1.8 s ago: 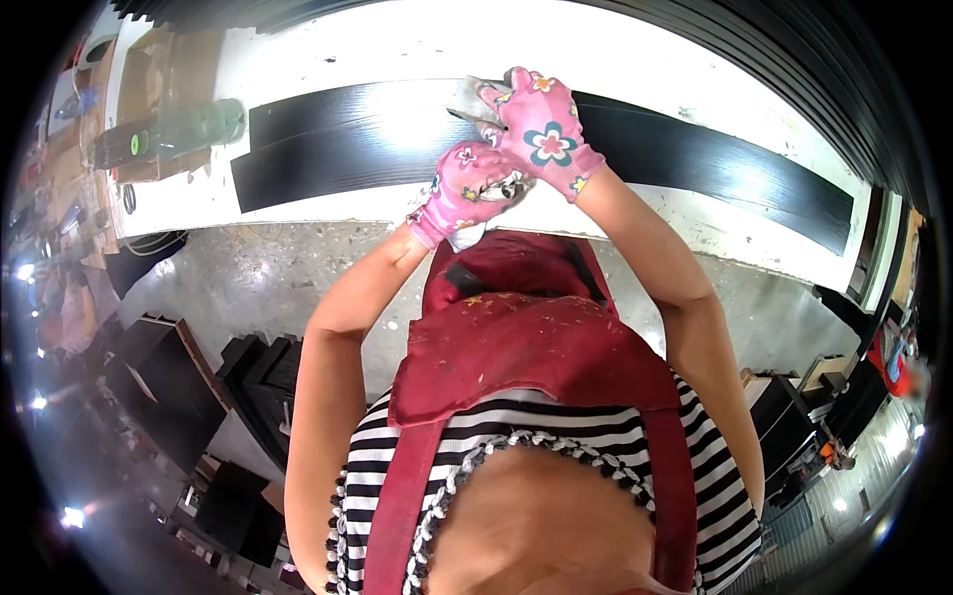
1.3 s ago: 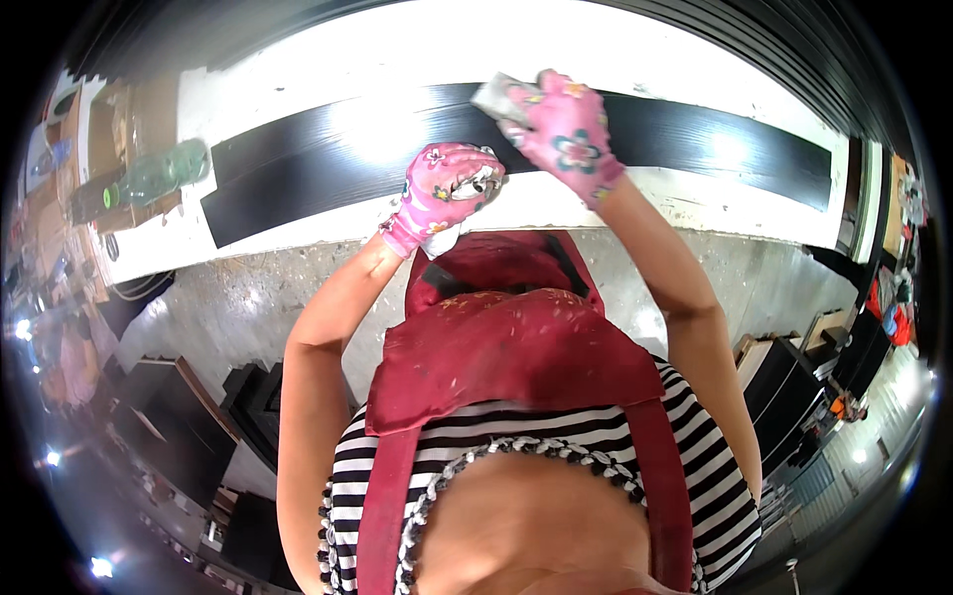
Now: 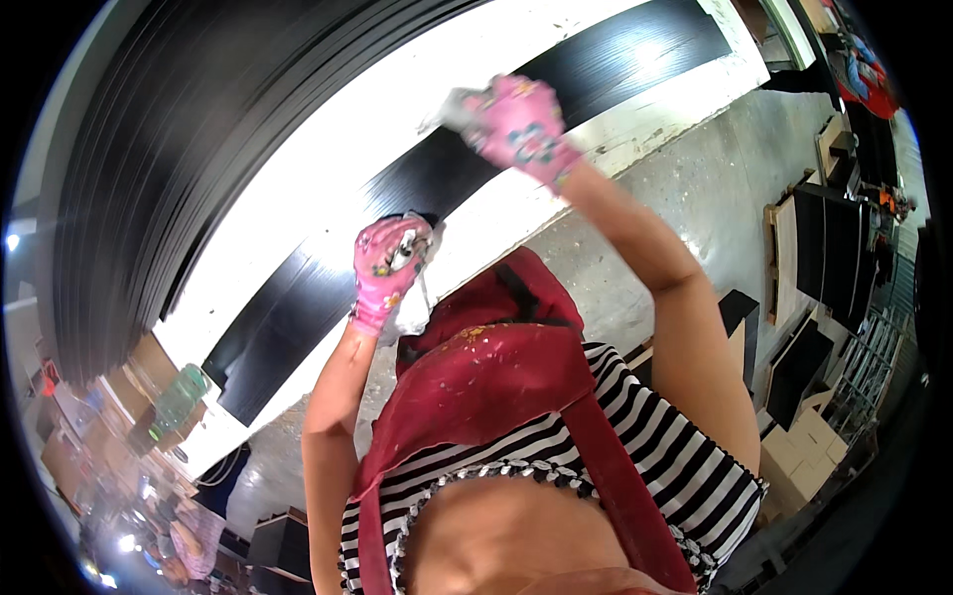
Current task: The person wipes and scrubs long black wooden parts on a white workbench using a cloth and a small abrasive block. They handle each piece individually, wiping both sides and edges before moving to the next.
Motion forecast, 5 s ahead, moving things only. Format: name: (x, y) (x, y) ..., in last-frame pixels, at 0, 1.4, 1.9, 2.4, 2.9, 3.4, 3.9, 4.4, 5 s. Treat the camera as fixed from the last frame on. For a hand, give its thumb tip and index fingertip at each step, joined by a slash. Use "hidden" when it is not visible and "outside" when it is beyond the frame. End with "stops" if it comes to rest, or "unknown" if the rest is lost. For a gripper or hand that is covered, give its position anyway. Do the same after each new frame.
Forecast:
small gray abrasive block: (463, 110) (669, 4) (560, 54) (376, 185) (399, 172) (506, 93) (473, 111) (445, 129) (347, 216)
stained white cloth: (412, 295) (510, 203) (462, 260) (445, 291) (427, 299) (429, 293) (424, 301) (425, 292) (422, 303)
long black wooden board: (432, 178) (563, 92) (487, 136) (383, 219) (368, 236) (394, 214) (387, 222) (410, 203) (351, 250)
left hand: (434, 262)/(436, 239) (514, 164)/(523, 139) (459, 217)/(459, 184) (446, 248)/(439, 217) (419, 272)/(411, 245) (412, 272)/(409, 243) (412, 280)/(405, 247) (405, 274)/(405, 248) (419, 264)/(408, 240)
right hand: (488, 136)/(490, 118) (670, 21)/(673, 6) (570, 70)/(566, 44) (403, 195)/(390, 161) (420, 174)/(411, 147) (509, 103)/(517, 81) (481, 124)/(481, 98) (463, 140)/(460, 113) (380, 216)/(365, 187)

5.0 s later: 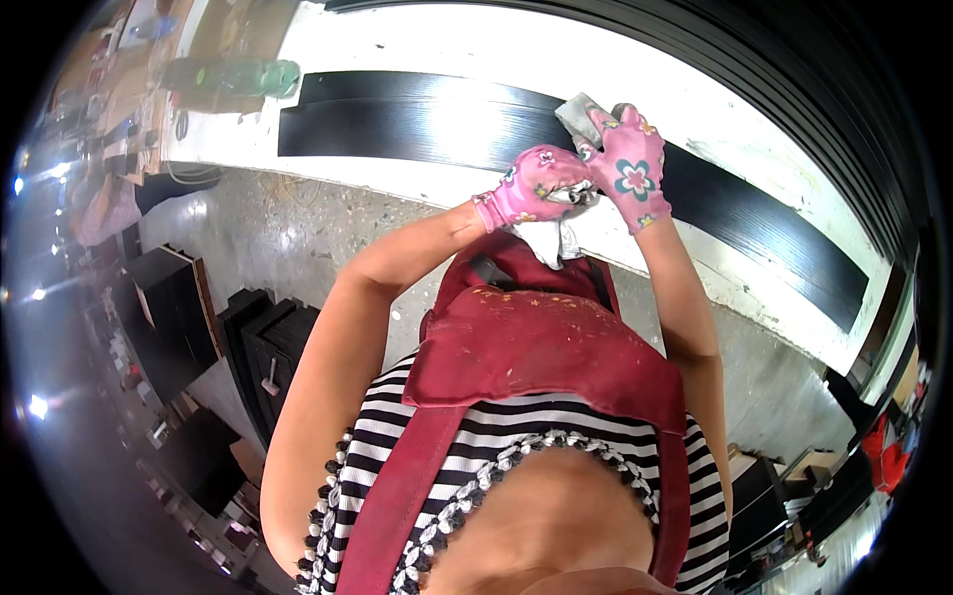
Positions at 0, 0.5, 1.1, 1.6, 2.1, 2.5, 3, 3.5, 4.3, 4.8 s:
small gray abrasive block: (581, 118) (494, 102) (288, 109) (478, 73) (534, 35) stops
stained white cloth: (548, 231) (542, 239) (564, 247) (544, 239) (521, 166) (606, 182) (587, 171) (381, 131) (642, 215) (652, 222)
long black wooden board: (566, 140) (532, 142) (498, 143) (516, 139) (507, 142) (507, 142) (515, 147) (486, 161) (562, 184) (566, 187)
left hand: (578, 205)/(594, 183) (582, 200)/(595, 175) (613, 218)/(624, 190) (592, 206)/(600, 184) (489, 108)/(490, 89) (422, 107)/(379, 82) (314, 120)/(302, 114) (318, 122)/(296, 113) (313, 125)/(298, 115) (277, 127)/(295, 125)
right hand: (591, 145)/(603, 117) (508, 117)/(509, 92) (297, 111)/(296, 94) (480, 80)/(479, 53) (550, 64)/(556, 28) (647, 129)/(661, 86) (552, 114)/(531, 94) (305, 99)/(302, 88) (654, 213)/(645, 179) (673, 232)/(666, 196)

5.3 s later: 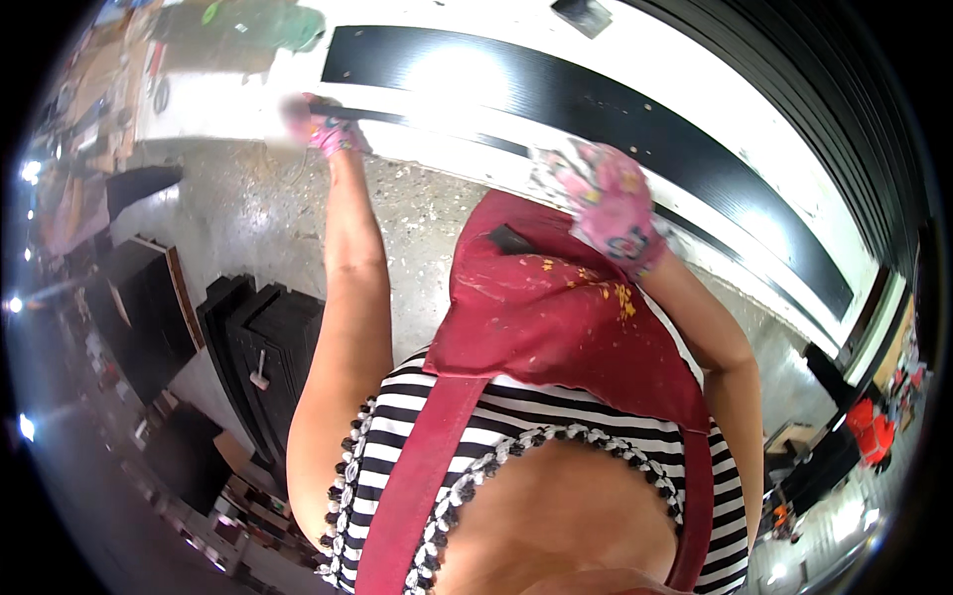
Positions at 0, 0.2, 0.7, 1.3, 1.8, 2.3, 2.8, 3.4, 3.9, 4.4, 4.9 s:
stained white cloth: (560, 174) (415, 124) (314, 123) (705, 265) (712, 247) (748, 285) (799, 355) (781, 338) (699, 246) (640, 262) (622, 242)
long black wooden board: (558, 159) (531, 151) (594, 171) (627, 205) (677, 223) (703, 241) (757, 286) (733, 257) (681, 203) (653, 179) (644, 173)
left hand: (282, 102)/(305, 104) (284, 102)/(313, 107) (298, 106)/(319, 110) (279, 97)/(281, 105) (501, 172)/(527, 136) (558, 183)/(595, 174) (464, 144)/(501, 141) (467, 147)/(504, 135) (500, 140)/(526, 129) (511, 137)/(529, 106) (526, 136)/(546, 101)
right hand: (572, 189)/(559, 163) (436, 145)/(411, 119) (340, 137)/(342, 122) (725, 265)/(741, 252) (718, 256)/(732, 241) (758, 288)/(775, 282) (835, 358)/(830, 369) (811, 333)/(829, 326) (676, 223)/(692, 189) (652, 264)/(669, 229) (651, 233)/(641, 214)

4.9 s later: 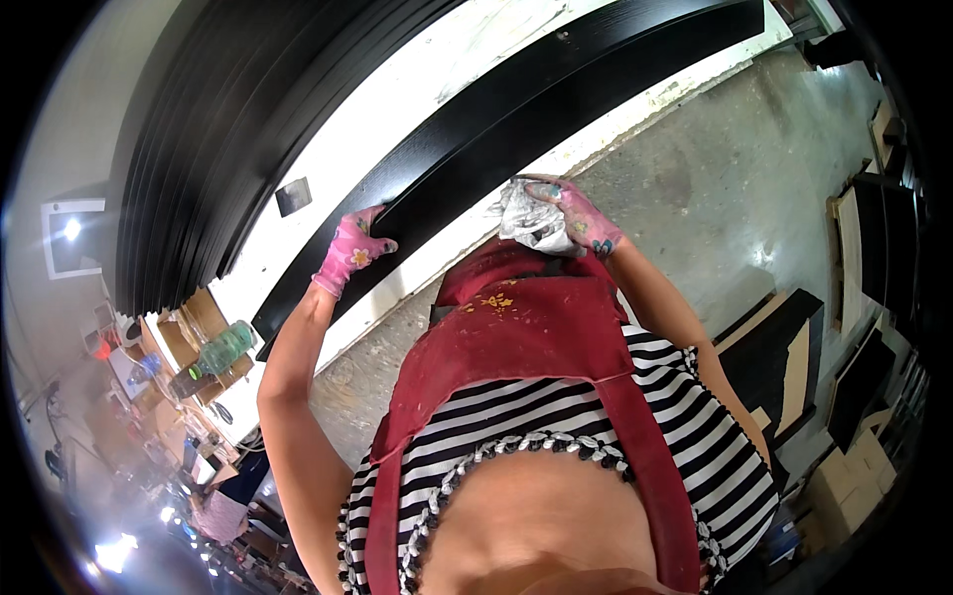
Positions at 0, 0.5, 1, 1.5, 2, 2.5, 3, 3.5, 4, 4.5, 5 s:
small gray abrasive block: (293, 196) (293, 196) (293, 196) (293, 196) (293, 196) (294, 194) (612, 118) (594, 78) (555, 96) (514, 119) (459, 150)
stained white cloth: (533, 217) (501, 152) (577, 124) (499, 209) (462, 235) stops
long black wooden board: (479, 164) (476, 168) (470, 180) (469, 172) (428, 206) (469, 167) (495, 164) (490, 163) (480, 170) (479, 172) (453, 189)
left hand: (394, 244)/(384, 209) (400, 243)/(393, 209) (400, 245)/(393, 210) (400, 237)/(400, 198) (409, 237)/(406, 197) (403, 240)/(398, 214) (399, 244)/(394, 208) (403, 237)/(400, 200) stops
right hand: (529, 190)/(518, 185) (501, 137)/(490, 115) (595, 85)/(571, 68) (442, 273)/(413, 273) (344, 170)/(334, 152) (312, 210)/(303, 171) (611, 134)/(624, 105) (593, 100)/(595, 69) (556, 125)/(551, 91) (524, 150)/(512, 117) (476, 181)/(458, 150)

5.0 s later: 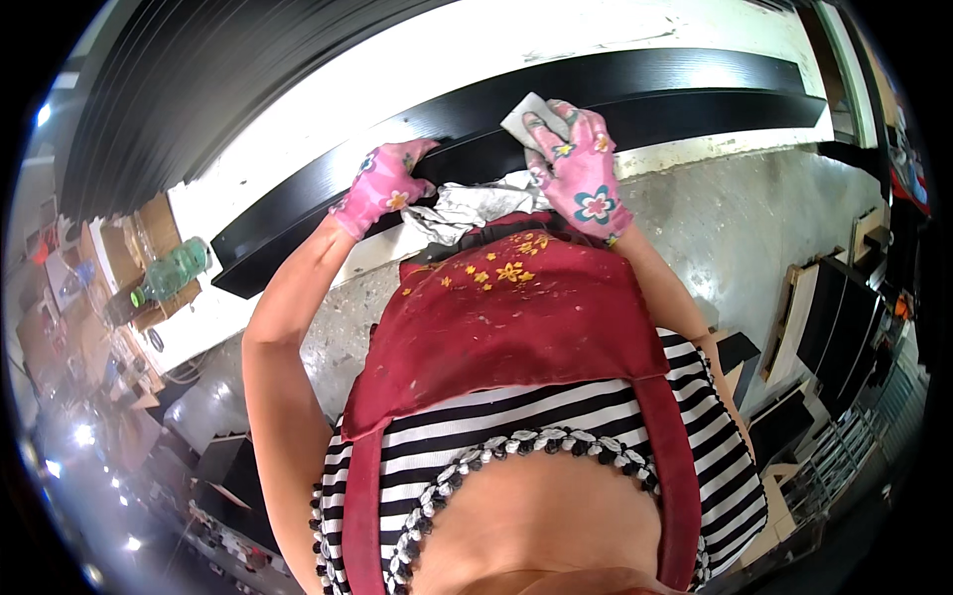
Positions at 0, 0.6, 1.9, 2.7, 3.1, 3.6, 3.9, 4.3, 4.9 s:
small gray abrasive block: (533, 120) (504, 129) (659, 102) (628, 98) (598, 100) (498, 120) (525, 111) (492, 109) (498, 117)
long black wooden board: (493, 153) (474, 160) (529, 139) (524, 139) (517, 142) (478, 155) (483, 152) (476, 156) (474, 155)
right hand: (535, 158)/(530, 120) (515, 166)/(504, 132) (647, 119)/(660, 99) (620, 119)/(627, 91) (598, 125)/(599, 95) (513, 149)/(511, 120) (531, 136)/(525, 109) (506, 136)/(490, 105) (507, 141)/(491, 111)

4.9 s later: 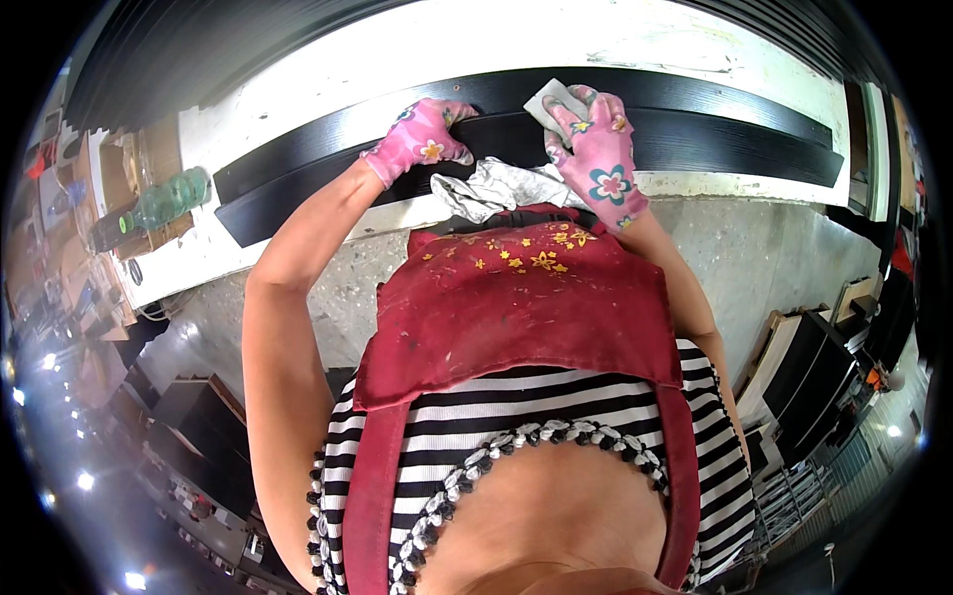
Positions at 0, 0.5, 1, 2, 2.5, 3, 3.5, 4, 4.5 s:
small gray abrasive block: (554, 106) (570, 106) (698, 116) (671, 108) (639, 110) (644, 48) (514, 21) stops
stained white cloth: (500, 189) (500, 189) (500, 189) (500, 189) (500, 189) (500, 189) (500, 189) (516, 176) (732, 145)
long black wooden board: (514, 137) (524, 137) (557, 131) (555, 132) (556, 134) (563, 132) (564, 120) (593, 126) (599, 147)
left hand: (464, 154)/(477, 118) (465, 156)/(473, 123) (455, 153)/(462, 117) (458, 156)/(464, 118) (459, 156)/(468, 120) (455, 152)/(464, 121) (451, 156)/(460, 119) (449, 154)/(453, 113) (443, 173)/(446, 136)
right hand: (555, 132)/(548, 98) (564, 137)/(573, 107) (678, 125)/(694, 109) (659, 123)/(669, 103) (633, 130)/(644, 106) (672, 85)/(652, 46) (508, 86)/(514, 50) (542, 194)/(530, 162) (750, 158)/(753, 140)

